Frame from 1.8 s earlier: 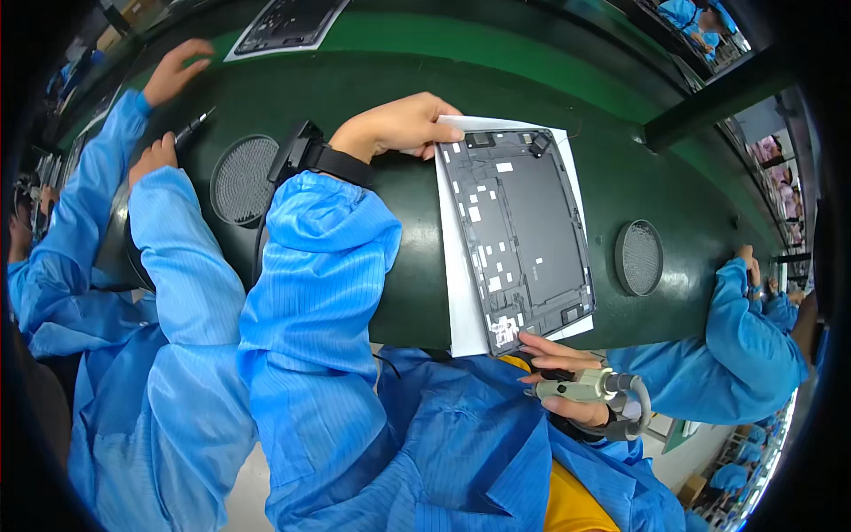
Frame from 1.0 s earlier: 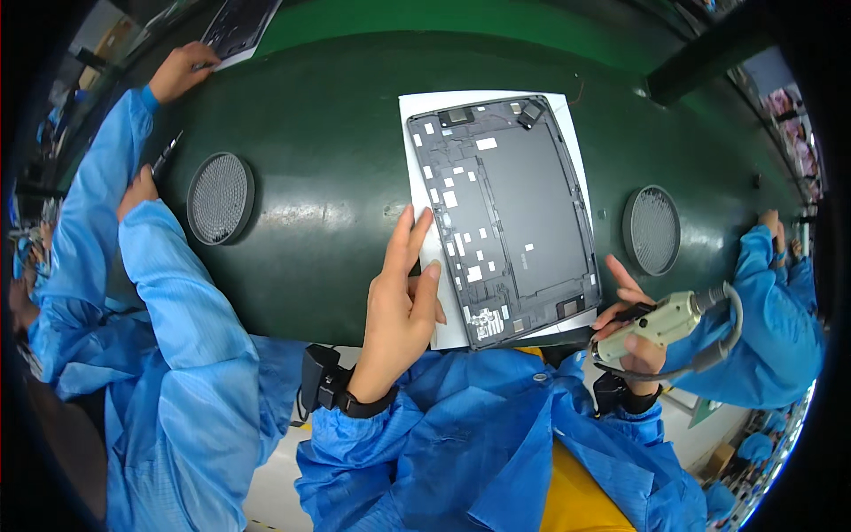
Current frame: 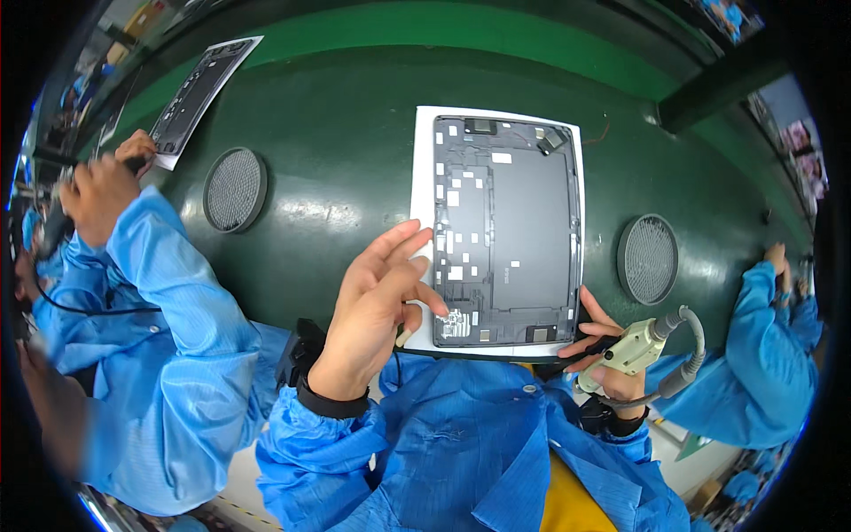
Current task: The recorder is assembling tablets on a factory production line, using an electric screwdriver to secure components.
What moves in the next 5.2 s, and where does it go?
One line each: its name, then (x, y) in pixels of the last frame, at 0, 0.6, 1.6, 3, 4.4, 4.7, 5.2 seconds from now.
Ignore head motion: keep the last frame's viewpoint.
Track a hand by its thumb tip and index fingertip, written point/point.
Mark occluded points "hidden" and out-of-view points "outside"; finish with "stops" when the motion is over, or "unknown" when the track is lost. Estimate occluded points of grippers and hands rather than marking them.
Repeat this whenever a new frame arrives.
gray tablet back housing on white sheet: (507, 233) (530, 230) (505, 234) (505, 228) (489, 246) (488, 239) (491, 248)
cream electric screwdriver: (630, 351) (629, 347) (626, 349) (611, 347) (725, 187) (687, 153) (709, 183)
left hand: (420, 254)/(417, 229) (390, 274)/(421, 237) (403, 260)/(411, 236) (504, 125)/(505, 119) (446, 152)/(446, 134) (437, 141)/(441, 121) (452, 154)/(452, 138)
right hand: (594, 376)/(585, 324) (598, 373)/(591, 318) (595, 373)/(587, 325) (581, 369)/(583, 314) (692, 158)/(677, 149) (673, 159)/(665, 174) (724, 198)/(734, 152)

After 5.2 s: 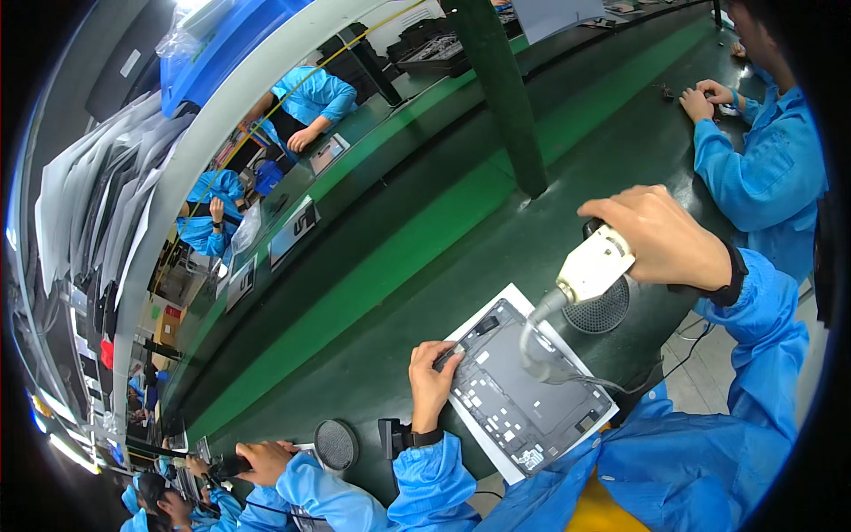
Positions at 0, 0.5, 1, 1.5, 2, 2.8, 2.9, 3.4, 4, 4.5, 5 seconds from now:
cream electric screwdriver: (594, 263) (631, 211) (562, 249) (540, 248) (681, 308) (619, 233) (617, 235) (611, 238) (615, 245) (518, 255) (460, 279)
left hand: (460, 356)/(453, 346) (459, 351)/(452, 341) (534, 340)/(515, 304) (576, 286)/(566, 289) (644, 349)/(647, 316) (447, 357)/(443, 348) (448, 360)/(444, 351) (448, 362)/(444, 353) (459, 356)/(455, 346) stops
right hand: (615, 253)/(595, 217) (611, 215)/(576, 221) (541, 290)/(525, 261) (721, 323)/(705, 281) (646, 343)/(619, 293) (573, 254)/(570, 248) (571, 254)/(567, 250) (568, 261)/(560, 258) (583, 259)/(574, 250) (507, 268)/(478, 262) (434, 296)/(430, 300)

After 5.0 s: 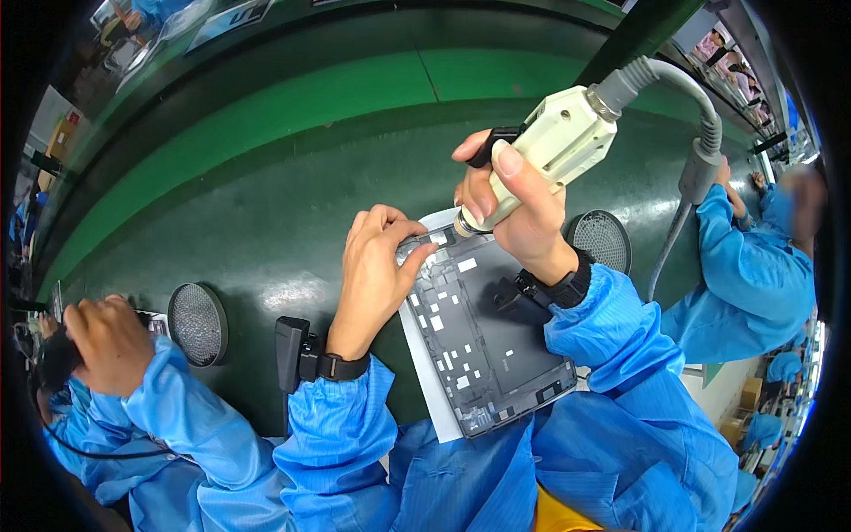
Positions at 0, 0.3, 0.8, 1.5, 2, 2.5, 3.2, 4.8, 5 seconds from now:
gray tablet back housing on white sheet: (489, 330) (487, 326) (488, 326) (504, 317) (512, 317) (510, 315) (484, 321) (490, 317) (490, 317)
cream electric screwdriver: (552, 149) (535, 145) (525, 153) (684, 188) (685, 226) (670, 222) (615, 162) (715, 230) (693, 273)
left hand: (426, 249)/(420, 230) (427, 248)/(417, 229) (432, 248)/(421, 230) (425, 248)/(429, 227) (417, 251)/(436, 235) (418, 250)/(438, 234) (419, 269)/(411, 234) (400, 295)/(386, 275) (404, 420)/(398, 424)
right hand: (504, 148)/(461, 152) (486, 146)/(451, 152) (462, 163)/(442, 169) (654, 171)/(603, 158) (666, 213)/(632, 197) (645, 210)/(615, 203) (578, 150)/(504, 153) (704, 215)/(654, 180) (687, 264)/(673, 253)

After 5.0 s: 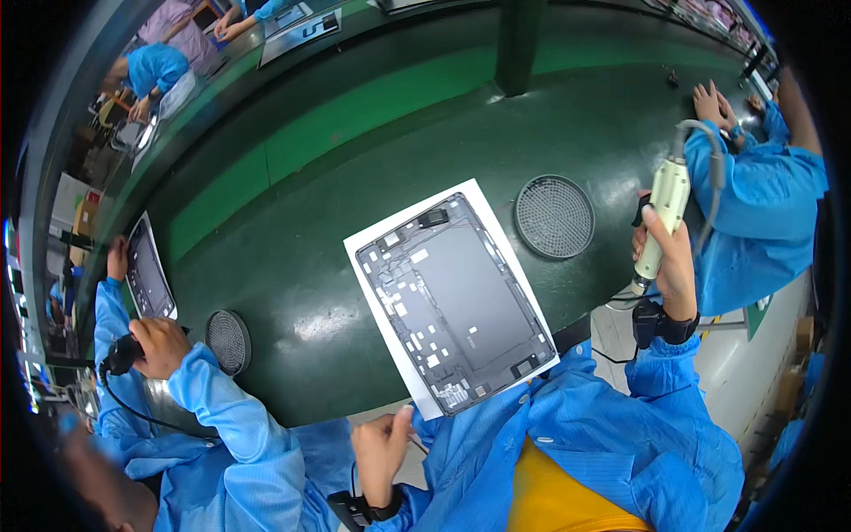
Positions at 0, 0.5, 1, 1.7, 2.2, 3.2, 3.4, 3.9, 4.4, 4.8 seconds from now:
gray tablet back housing on white sheet: (452, 301) (452, 302) (308, 156) (266, 147) (224, 169) stops
cream electric screwdriver: (664, 213) (631, 219) (620, 209) (620, 217) (613, 210) (611, 209) (610, 213) (597, 222) stops
left hand: (403, 407)/(402, 412) (401, 383)/(417, 385) (262, 212)/(278, 217) (237, 199)/(238, 203) (324, 205)/(330, 204) (351, 209)/(358, 209) (355, 221)/(361, 223) (370, 242)/(368, 245) (426, 321)/(420, 331) (423, 293)/(427, 305)
right hand: (650, 205)/(638, 198) (622, 244)/(630, 207) (616, 248)/(626, 209) (615, 272)/(634, 241) (609, 276)/(626, 247) (610, 267)/(626, 241) (609, 272)/(624, 246) (601, 285)/(617, 254) (609, 281)/(610, 244) (614, 267)/(606, 250)

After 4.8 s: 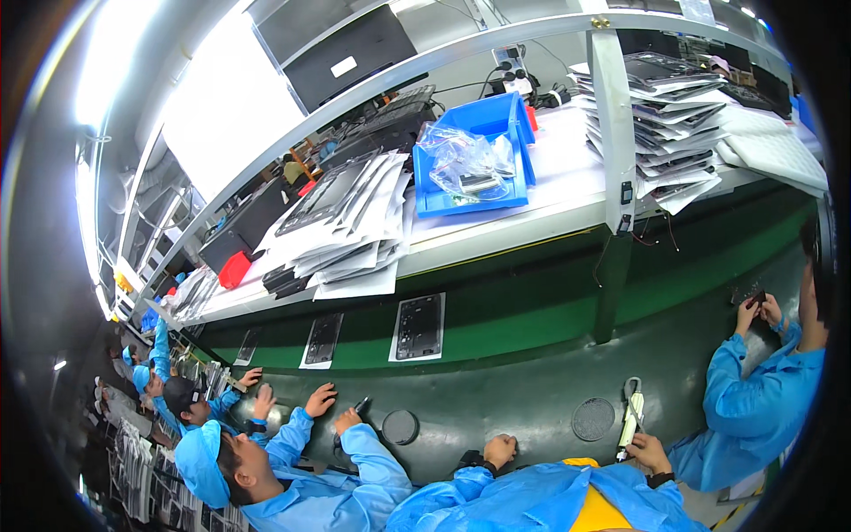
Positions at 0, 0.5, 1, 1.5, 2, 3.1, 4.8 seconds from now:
stack of tablet housings and white sheets: (339, 226) (339, 226) (338, 240) (350, 239) (376, 262) (381, 266) (647, 425)
gray tablet back housing on white sheet: (323, 194) (323, 194) (330, 196) (342, 196) (359, 199) (373, 209) (666, 410)
left hand: (515, 438)/(515, 446) (431, 377)/(436, 382) (325, 279)/(335, 274) (336, 281)/(342, 276) (350, 304)/(337, 279) (345, 277)/(340, 256) (517, 409)/(522, 409)
right hand: (629, 450)/(631, 439) (640, 419)/(643, 410) (407, 245)/(414, 243) (404, 247)/(406, 248) (471, 264)/(460, 244) (454, 240)/(439, 238) (697, 421)/(688, 413)

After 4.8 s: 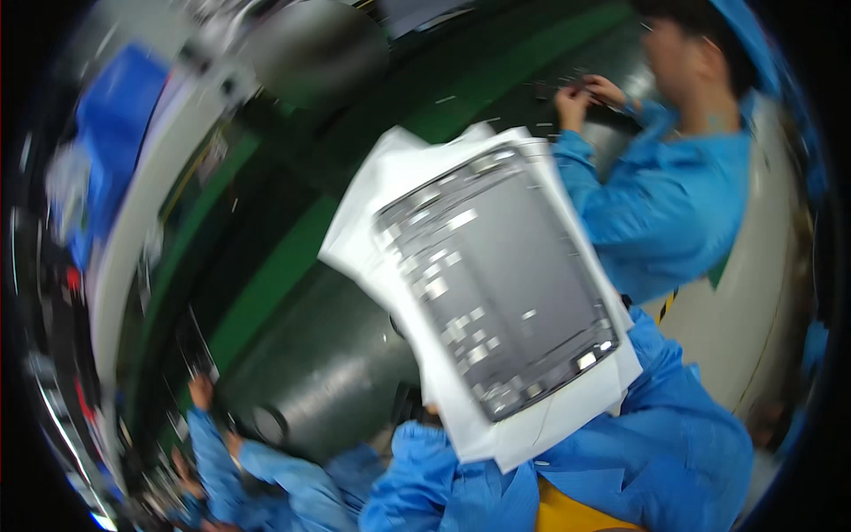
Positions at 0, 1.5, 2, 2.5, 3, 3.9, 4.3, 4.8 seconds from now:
cream electric screwdriver: hidden hidden hidden (463, 380) (475, 404) (513, 406) (633, 338) (612, 318)
stack of tablet housings and white sheets: (485, 299) (473, 277) stops
gray tablet back housing on white sheet: (497, 279) (484, 257) (484, 259) (484, 259) (484, 259) (501, 262) (503, 259) (492, 251)
left hand: (319, 370)/(328, 361) (412, 314)/(403, 301) (414, 293)/(402, 294) (447, 383)/(450, 370) (445, 445)/(448, 430) (440, 263)/(424, 288) (431, 259)/(429, 269) (433, 257)/(433, 241)
right hand: (556, 273)/(537, 264) (561, 211)/(539, 210) (613, 341)/(605, 333) (507, 423)/(508, 390) (480, 372)/(482, 360) (497, 411)/(496, 390) (607, 345)/(621, 308) (590, 344)/(592, 303)

